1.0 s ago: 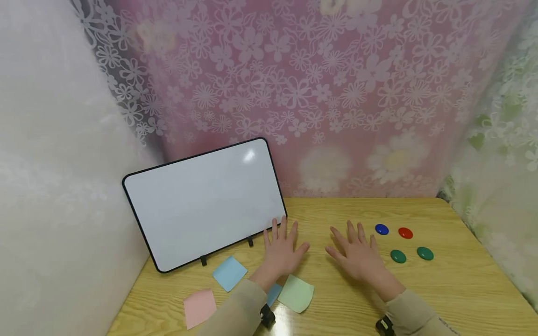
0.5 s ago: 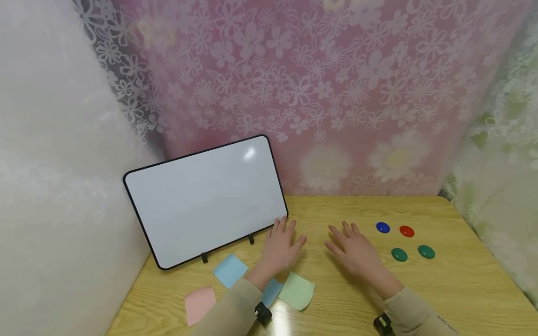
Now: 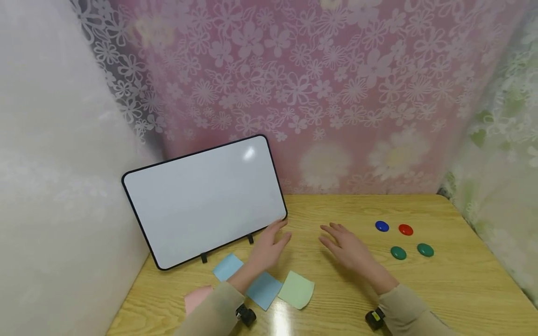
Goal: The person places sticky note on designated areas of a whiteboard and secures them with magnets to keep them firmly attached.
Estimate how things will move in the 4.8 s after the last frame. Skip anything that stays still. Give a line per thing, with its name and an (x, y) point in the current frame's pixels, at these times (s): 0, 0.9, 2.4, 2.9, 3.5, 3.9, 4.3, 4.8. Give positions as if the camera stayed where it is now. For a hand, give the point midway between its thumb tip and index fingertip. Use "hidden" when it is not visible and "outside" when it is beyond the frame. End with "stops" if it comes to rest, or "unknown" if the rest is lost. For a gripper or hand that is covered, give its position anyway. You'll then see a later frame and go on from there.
black-framed whiteboard on stand: (207, 203) (207, 203) (207, 203) (208, 202) (208, 202) (209, 201) (213, 202) (222, 201)
left hand: (295, 226) (238, 220) (157, 241) (158, 249) (160, 252) (161, 251) (164, 250) (171, 246)
right hand: (326, 231) (305, 214) (288, 193) (288, 193) (288, 196) (289, 197) (293, 199) (301, 202)

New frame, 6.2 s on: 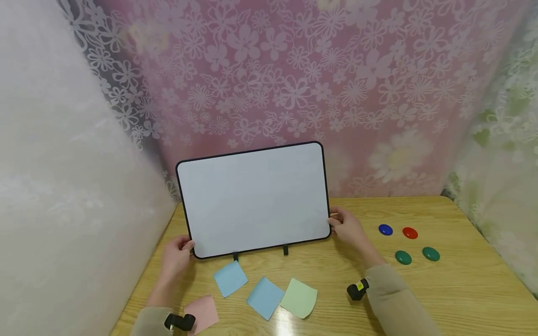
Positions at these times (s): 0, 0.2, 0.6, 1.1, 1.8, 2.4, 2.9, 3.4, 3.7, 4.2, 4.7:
black-framed whiteboard on stand: (254, 201) (259, 199) (272, 198) (287, 195) (292, 194) stops
left hand: (200, 240) (203, 238) (215, 233) (227, 226) (231, 222) (231, 221) (230, 224) (230, 244) (235, 255) (237, 264) (236, 269)
right hand: (334, 214) (338, 215) (351, 218) (363, 221) (368, 222) (367, 223) (370, 223) (386, 228) (395, 234) (403, 248) (404, 256)

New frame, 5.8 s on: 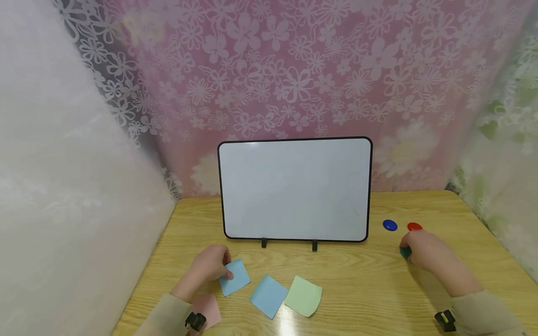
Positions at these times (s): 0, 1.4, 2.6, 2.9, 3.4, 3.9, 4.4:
blue sticky note: (235, 277) (234, 276) (240, 252) (243, 246) (248, 243) (253, 241) (255, 236)
round green magnet: (407, 252) (407, 253) (399, 246) (392, 243) (383, 237) (377, 231) (366, 225)
left hand: (236, 270) (234, 267) (238, 249) (242, 245) (247, 242) (251, 240) (252, 236)
right hand: (414, 255) (409, 254) (397, 246) (392, 244) (384, 236) (379, 231) (368, 226)

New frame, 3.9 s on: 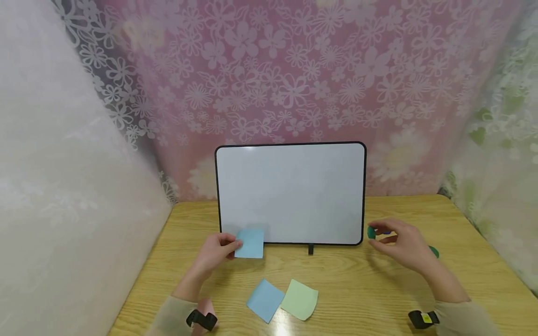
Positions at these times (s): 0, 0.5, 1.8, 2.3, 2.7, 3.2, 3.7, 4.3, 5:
blue sticky note: (250, 244) (252, 239) (256, 234) (254, 228) (254, 222) (253, 214) (252, 211) (247, 205) (240, 192)
round green magnet: (372, 233) (360, 227) (340, 223) (329, 218) (318, 216) (293, 216) (275, 209) (258, 196) (246, 184)
left hand: (247, 243) (249, 239) (253, 234) (251, 228) (250, 223) (250, 215) (248, 210) (243, 203) (237, 189)
right hand: (373, 233) (362, 229) (343, 224) (332, 220) (321, 217) (297, 218) (278, 210) (261, 199) (251, 186)

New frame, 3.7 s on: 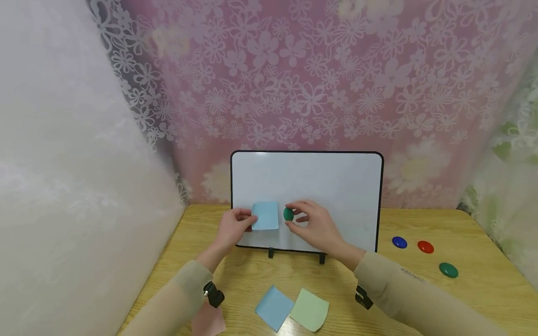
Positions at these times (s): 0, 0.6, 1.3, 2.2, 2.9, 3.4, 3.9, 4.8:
blue sticky note: (265, 216) (260, 210) (253, 197) (253, 190) (252, 183) stops
round green magnet: (288, 215) (272, 201) (261, 188) (259, 184) (255, 174) stops
left hand: (261, 215) (256, 208) (251, 194) (250, 187) (250, 179) stops
right hand: (291, 216) (274, 204) (265, 190) (263, 186) (259, 174) stops

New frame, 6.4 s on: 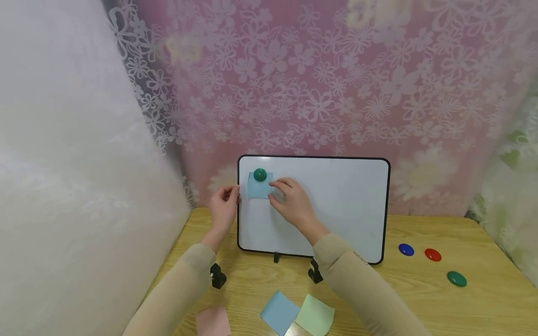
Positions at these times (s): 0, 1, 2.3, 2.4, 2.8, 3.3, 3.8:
left hand: (244, 187) (260, 218) (250, 258) (249, 260) (245, 268) (236, 284) (232, 298)
right hand: (275, 190) (283, 211) (334, 242) (341, 244) (362, 248) (397, 247) (430, 255)

